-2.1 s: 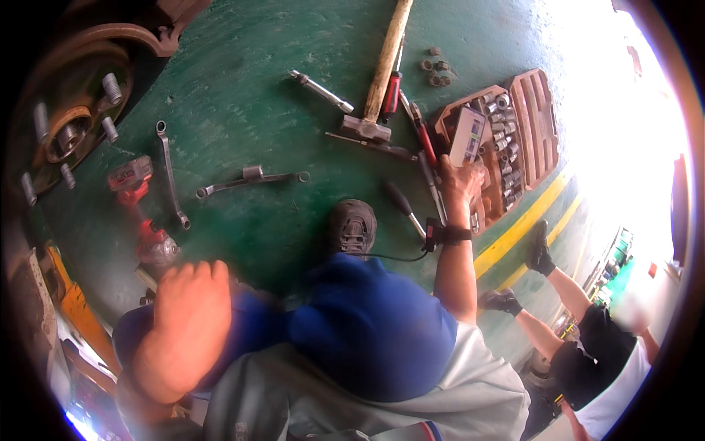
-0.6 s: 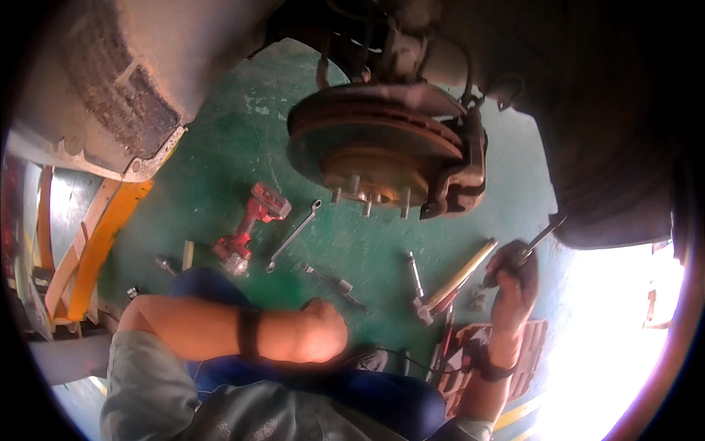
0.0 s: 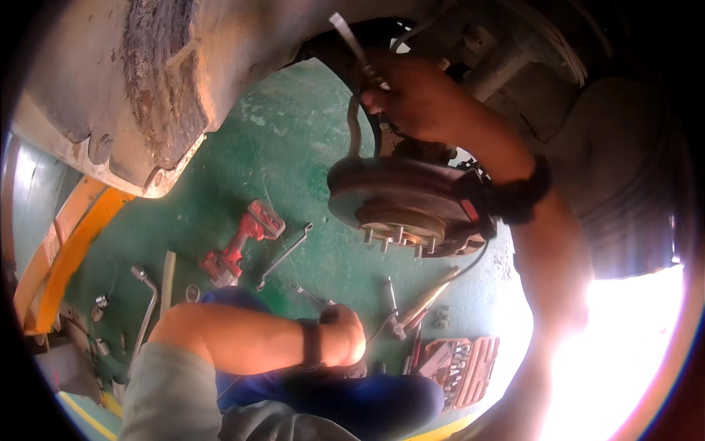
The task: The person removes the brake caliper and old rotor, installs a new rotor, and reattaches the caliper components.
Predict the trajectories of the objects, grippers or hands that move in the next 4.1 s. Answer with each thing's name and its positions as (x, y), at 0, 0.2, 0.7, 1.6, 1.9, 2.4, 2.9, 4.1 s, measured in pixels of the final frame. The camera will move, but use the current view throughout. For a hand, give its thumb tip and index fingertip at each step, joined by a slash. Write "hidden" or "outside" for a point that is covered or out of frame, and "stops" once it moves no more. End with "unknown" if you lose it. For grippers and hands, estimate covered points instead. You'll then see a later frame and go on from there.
black-handled flat screwdriver: (367, 66) (319, 59) (370, 86) (379, 75) (474, 85) (391, 108) (333, 98) (349, 106)
left hand: (319, 351)/(327, 339) (303, 345)/(311, 333) (326, 346)/(328, 340) (320, 342)/(325, 333) (361, 279)/(347, 272) (270, 95)/(279, 102) (305, 90)/(306, 89) (325, 52)/(328, 66)
right hand: (368, 98)/(370, 79) (334, 98)/(336, 80) (382, 113)/(383, 93) (388, 104)/(395, 89) (426, 97)/(436, 99) (352, 94)/(340, 108) (334, 140)/(334, 124) (323, 140)/(334, 123)

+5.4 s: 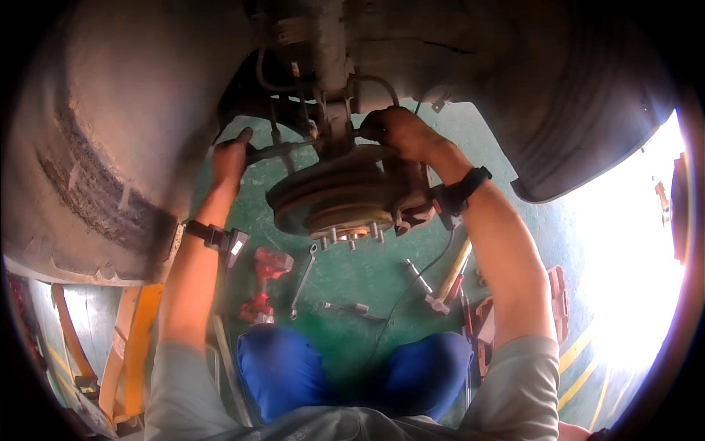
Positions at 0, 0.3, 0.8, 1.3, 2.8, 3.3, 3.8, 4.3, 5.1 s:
black-handled flat screwdriver: (273, 151) (280, 146) (283, 156) (286, 158) (293, 152) (301, 214) (310, 270) (319, 315) (319, 315)
large steel strut bolt: (363, 132) (368, 131) (369, 130) (371, 133) (443, 100) (412, 157) (375, 219) (339, 275) (320, 283)
steel flange nut: hidden hidden hidden hidden hidden hidden hidden (293, 276) (304, 286)
left hand: (248, 125)/(251, 142) (250, 126)/(250, 143) (254, 139)/(255, 158) (260, 141)/(259, 167) (270, 144)/(259, 171) (225, 167)/(233, 177) (285, 299)/(280, 305) (293, 283)/(295, 271) (301, 296)/(302, 268)
right hand: (374, 140)/(369, 130) (377, 136)/(370, 129) (387, 133)/(379, 126) (393, 130)/(386, 123) (441, 110)/(443, 111) (369, 180)/(360, 166) (346, 270)/(348, 278) (335, 283)/(336, 269) (328, 285)/(324, 274)

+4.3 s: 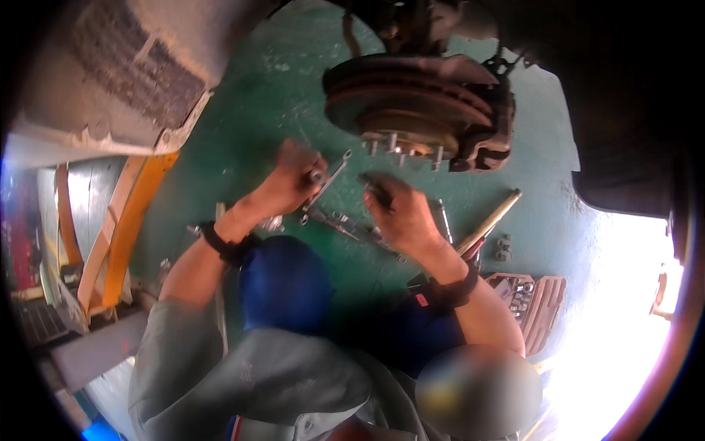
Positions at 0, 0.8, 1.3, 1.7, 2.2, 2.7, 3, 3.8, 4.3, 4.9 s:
large steel strut bolt: (374, 187) (354, 190) (342, 192) (344, 189) (353, 188) (363, 180) (354, 182) (335, 181) (332, 185) (338, 184)
steel flange nut: (315, 176) (329, 189) (326, 189) (330, 185) (334, 180) hidden hidden (315, 179) stops
left hand: (313, 184)/(319, 171) (323, 201)/(334, 167) (321, 198)/(329, 163) (330, 193)/(326, 172) (336, 185)/(337, 176) (350, 186)/(348, 177) (333, 183)/(331, 174) (319, 189)/(328, 170) stops
right hand: (365, 196)/(370, 179) (359, 196)/(359, 182) (352, 194)/(353, 189) (354, 189)/(354, 183) (359, 185)/(358, 179) (370, 178)/(367, 176) (360, 178)/(364, 183) (346, 187)/(350, 189) (342, 191)/(348, 189) (343, 195)/(350, 181)

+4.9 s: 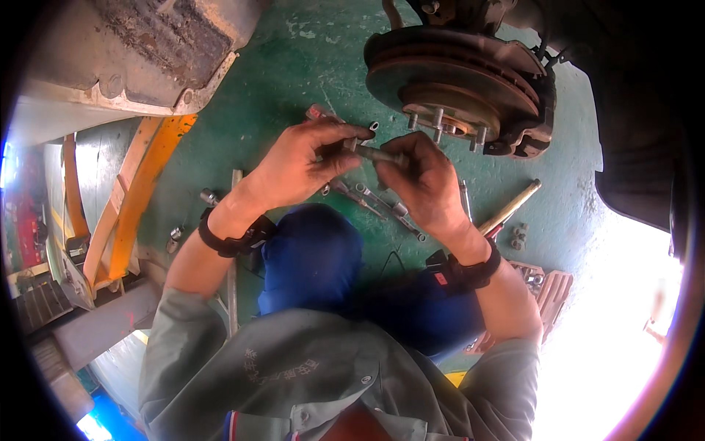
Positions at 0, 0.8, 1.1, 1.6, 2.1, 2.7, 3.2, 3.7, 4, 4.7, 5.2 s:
large steel strut bolt: (379, 155) (375, 157) (369, 149) (370, 149) (371, 152) (370, 162) (352, 162) (339, 163) (396, 174) (419, 155) (433, 143)
steel flange nut: (350, 146) (352, 153) (352, 145) (354, 145) (355, 148) (352, 162) (331, 153) (317, 136) hidden hidden hidden
left hand: (356, 158)/(365, 136) (368, 158)/(375, 136) (361, 151)/(364, 121) (353, 150)/(361, 122) (356, 154)/(366, 113) (360, 169)/(376, 123) (336, 140)/(348, 125) (320, 132)/(336, 124) (262, 144)/(274, 146) (199, 256)/(196, 255) (180, 217)/(181, 218)
right hand: (383, 168)/(391, 154) (380, 159)/(383, 156) (384, 153)/(385, 151) (385, 152)/(386, 150) (385, 153)/(384, 152) (381, 154)/(382, 156) (363, 171)/(369, 177) (359, 157)/(363, 182) (401, 142)/(400, 174) (462, 134)/(456, 146) (449, 129)/(428, 149)

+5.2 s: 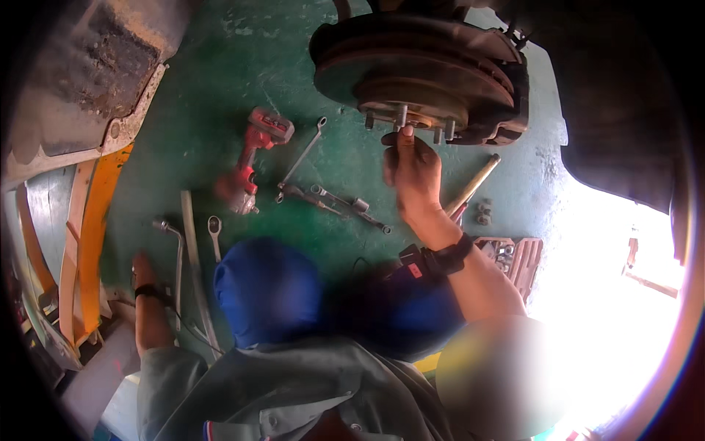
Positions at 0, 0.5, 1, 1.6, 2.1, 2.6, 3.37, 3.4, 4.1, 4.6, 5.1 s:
large steel strut bolt: (392, 139) (387, 139) (386, 139) (385, 144) (381, 144) (377, 153) (375, 148) (375, 149) (379, 162) hidden hidden
brake rotor and hub assembly with caliper: (416, 75) (416, 78) (444, 78) (438, 78) (433, 77) (436, 88) (430, 92) (431, 94) (432, 93) (434, 98) (420, 115)
left hand: (143, 247)/(144, 247) (292, 64)/(289, 44) (371, 9)/(358, 34) (380, 16)/(366, 31) (384, 16)/(365, 45) (375, 27)/(361, 43) (371, 30)/(365, 42) (372, 31)/(366, 44) (366, 31)/(363, 36) (369, 31)/(368, 34) (354, 51)/(353, 62)
right hand: (409, 123)/(387, 145) (405, 123)/(378, 146) (402, 125)/(380, 142) (402, 118)/(385, 138) (402, 117)/(386, 143) (396, 122)/(378, 149) (394, 120)/(375, 138) (395, 120)/(375, 138) (391, 143)/(381, 154) (509, 72)/(494, 70) (488, 95)/(489, 83)

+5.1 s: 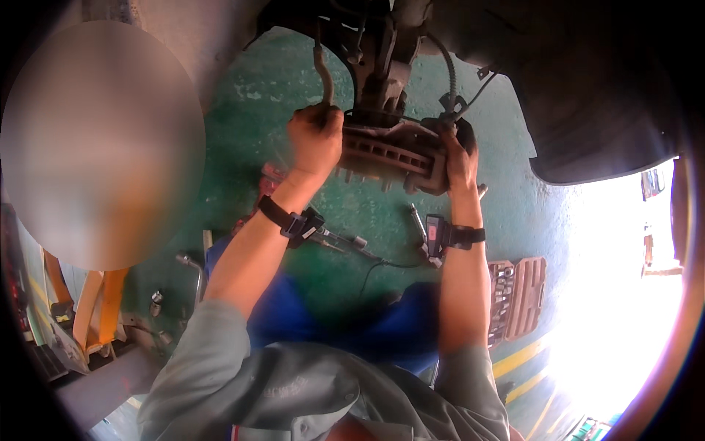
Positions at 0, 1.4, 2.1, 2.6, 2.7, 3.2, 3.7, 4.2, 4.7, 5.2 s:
brake rotor and hub assembly with caliper: (386, 152) (363, 161) (355, 178) (348, 194) (349, 195) (355, 198) (364, 173) (376, 156) stops
left hand: (334, 111)/(334, 119) (336, 186)/(325, 185) (344, 191)/(341, 188) (332, 210)/(323, 198) (334, 211)/(325, 199) (343, 204)/(336, 193) (354, 179)/(351, 179) (368, 176)/(367, 180) stops
right hand: (441, 128)/(444, 118) (445, 108)/(434, 107) (393, 109)/(377, 109) (385, 98)/(380, 112) (385, 95)/(378, 109) (387, 94)/(374, 92) (477, 107)/(474, 110) (376, 73)/(399, 80) (386, 89)/(399, 88) (396, 90)/(417, 93)

